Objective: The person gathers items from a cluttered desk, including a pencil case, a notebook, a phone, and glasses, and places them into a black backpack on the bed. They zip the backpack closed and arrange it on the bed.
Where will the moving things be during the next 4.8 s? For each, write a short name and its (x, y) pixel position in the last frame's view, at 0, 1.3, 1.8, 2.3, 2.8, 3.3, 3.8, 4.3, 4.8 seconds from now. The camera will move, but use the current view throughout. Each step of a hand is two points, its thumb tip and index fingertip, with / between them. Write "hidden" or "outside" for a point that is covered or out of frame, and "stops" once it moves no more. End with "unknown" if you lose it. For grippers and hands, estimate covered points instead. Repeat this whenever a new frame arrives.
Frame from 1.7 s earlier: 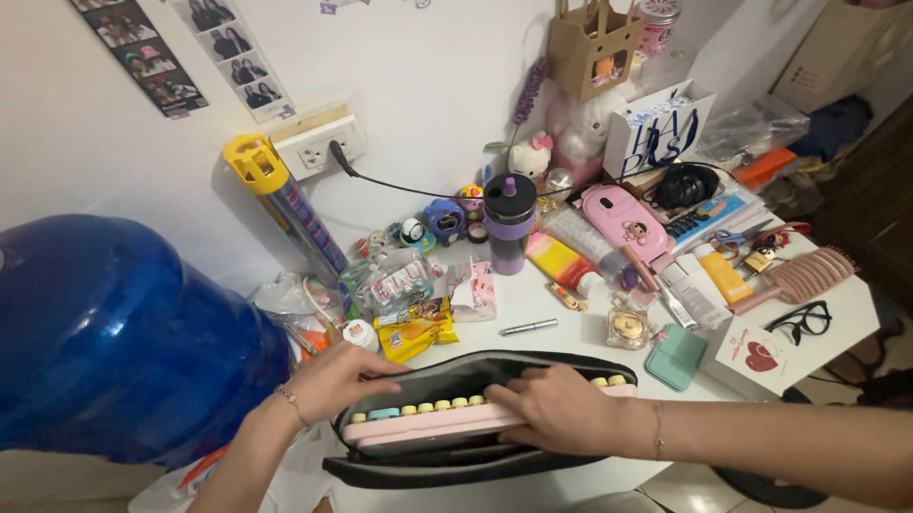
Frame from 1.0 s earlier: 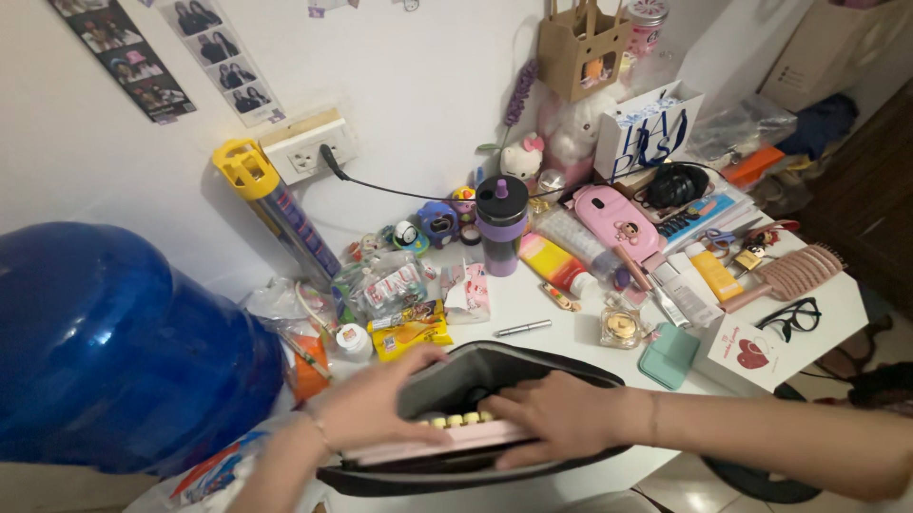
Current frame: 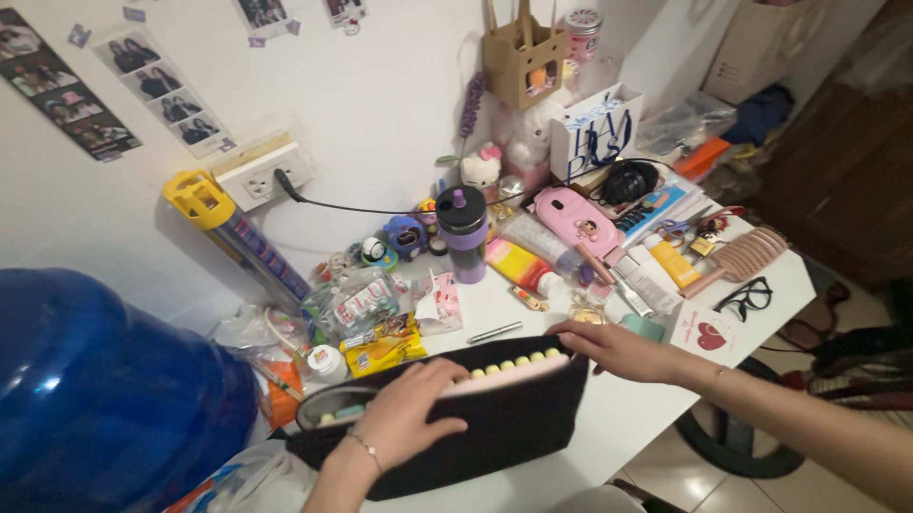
black zippered laptop sleeve: (456, 427) (464, 428) (466, 418) (441, 398) (437, 394) (457, 394) (438, 389) (444, 396) (443, 401)
pink keyboard with yellow keys: (471, 382) (460, 434) (463, 426) (438, 379) (457, 352) (507, 352) (409, 410) (400, 431) (469, 365)
left hand: (468, 433)/(466, 378) (422, 429)/(440, 384) (404, 384)/(402, 375) (388, 357)/(388, 354) (460, 387)/(425, 320) (542, 364)/(502, 286) (545, 317)/(528, 308) (543, 313)/(535, 304) (506, 306)/(513, 301)
right hand: (563, 339)/(548, 337) (576, 381)/(568, 389) (562, 374)/(561, 394) (534, 317)/(549, 323) (526, 281)/(534, 276) (541, 293)/(551, 292) (524, 291)/(533, 282) (546, 336)/(520, 315) (527, 319)/(518, 311)

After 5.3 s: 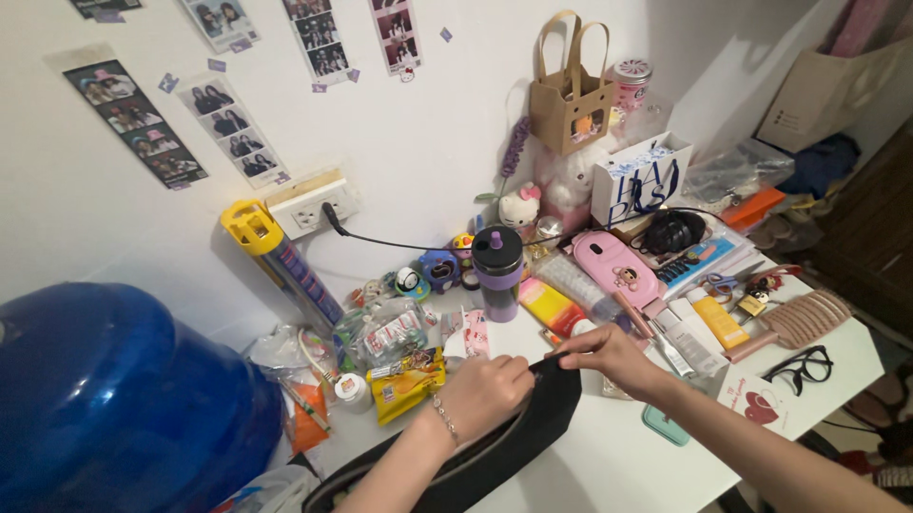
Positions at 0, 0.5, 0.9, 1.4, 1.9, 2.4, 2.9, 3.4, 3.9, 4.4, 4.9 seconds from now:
black zippered laptop sleeve: (471, 447) (469, 440) (452, 446) (451, 452) (450, 452) (451, 451) (455, 441) (460, 436) (461, 433) (458, 440) (453, 442)
left hand: (524, 388)/(517, 389) (441, 440)/(435, 433) (436, 411)/(427, 407) (437, 412)/(427, 391) (355, 447)/(344, 433) (310, 471)/(290, 469) (290, 476)/(268, 480) (326, 499)/(330, 488) (327, 508)/(333, 500) (334, 472)/(332, 455) (340, 480)/(342, 463)
right hand: (563, 366)/(554, 360) (564, 355)/(563, 353) (450, 424)/(436, 399) (451, 427)/(442, 408) (452, 420)/(447, 403) (334, 503)/(324, 457) (321, 481)/(326, 463) (317, 479)/(323, 461) (318, 492)/(324, 462) (347, 498)/(322, 461) (540, 386)/(515, 345)

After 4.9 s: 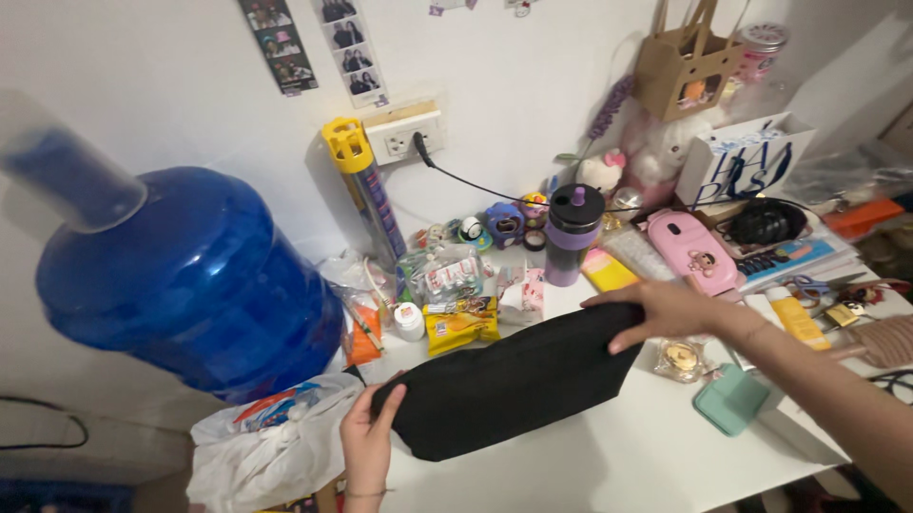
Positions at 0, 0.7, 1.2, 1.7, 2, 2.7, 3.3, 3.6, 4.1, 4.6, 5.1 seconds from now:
black zippered laptop sleeve: (511, 382) (523, 382) (519, 407) (530, 421) (515, 417) (514, 423) (523, 429) (531, 418) (532, 430) (538, 442) (528, 432)
left hand: (401, 391)/(403, 378) (414, 340)/(408, 332) (445, 305)/(439, 295) (436, 315)/(407, 287) (524, 430)/(455, 412) (504, 495)/(475, 499) (502, 439)/(473, 425) (505, 374)/(499, 352) (483, 365)/(472, 361) (477, 370)/(474, 370) (483, 387)/(476, 362)
right hand: (609, 347)/(587, 306) (634, 383)/(625, 345) (579, 481)/(570, 426) (445, 363)/(488, 336) (431, 365)/(467, 338) (485, 345)/(509, 366) (597, 360)/(609, 392) (598, 329)/(612, 357) (563, 331)/(573, 344) (563, 339)/(569, 357) (548, 374)/(555, 367)

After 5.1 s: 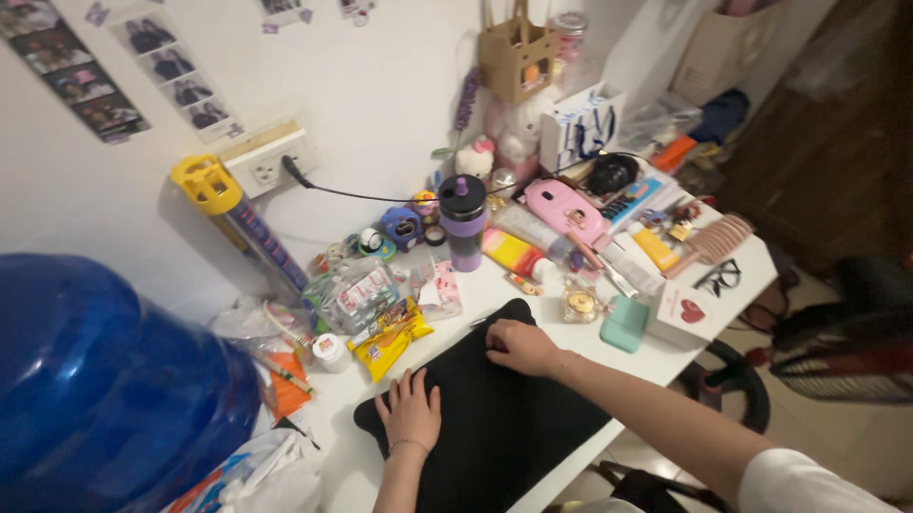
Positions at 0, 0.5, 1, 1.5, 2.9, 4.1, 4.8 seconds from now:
left hand: (436, 392)/(421, 372) (400, 400)/(410, 403) (503, 431)/(513, 438) outside outside outside outside
right hand: (491, 357)/(495, 348) (546, 418)/(549, 398) outside outside outside outside outside

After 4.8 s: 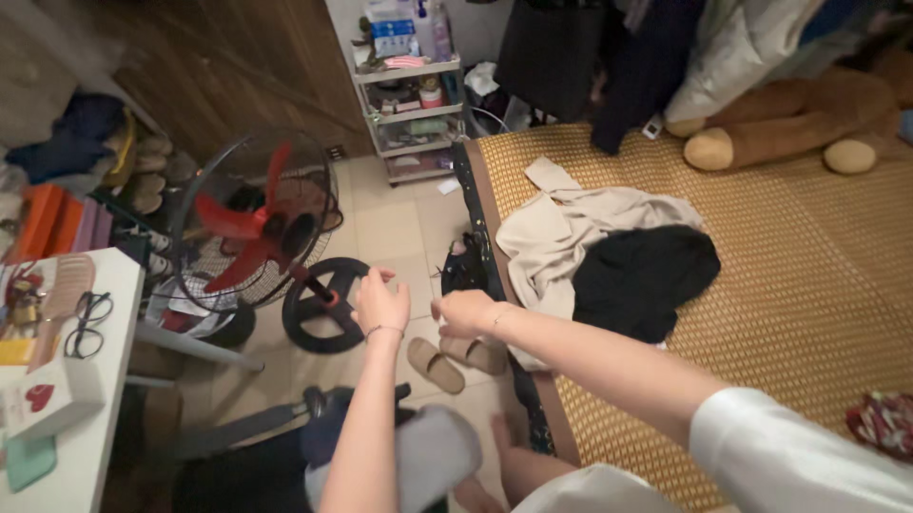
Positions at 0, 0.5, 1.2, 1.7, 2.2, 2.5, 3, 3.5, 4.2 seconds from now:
black backpack: (462, 268) (462, 268) (437, 282) (428, 289) (412, 291) (394, 277) (402, 225) (457, 202) (534, 181)
left hand: (402, 289)/(389, 280) (389, 277)/(378, 275) (407, 268)/(403, 267) (411, 268)/(410, 258) (387, 246)/(381, 244) (383, 229)/(374, 218) (376, 203)/(366, 160) (414, 133)/(407, 112) (512, 93)/(513, 70)
right hand: (446, 336)/(441, 321) (416, 266)/(410, 237) (421, 279)/(436, 264) (426, 283)/(428, 271) (404, 259)/(399, 253) (383, 247)/(374, 247) (372, 183)/(362, 187) (416, 141)/(426, 144) (539, 164)/(544, 156)

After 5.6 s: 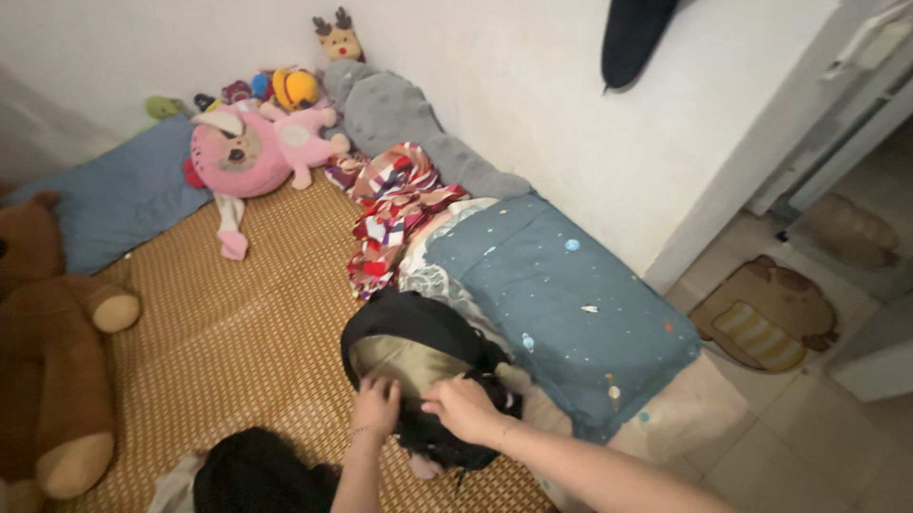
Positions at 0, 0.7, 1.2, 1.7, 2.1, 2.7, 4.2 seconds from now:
black backpack: (425, 378) (479, 392) (543, 410) hidden hidden hidden hidden
left hand: (398, 380)/(386, 370) (487, 375)/(474, 354) (860, 476)/(848, 459) outside unknown
right hand: (427, 409)/(428, 402) (564, 417)/(556, 381) outside unknown

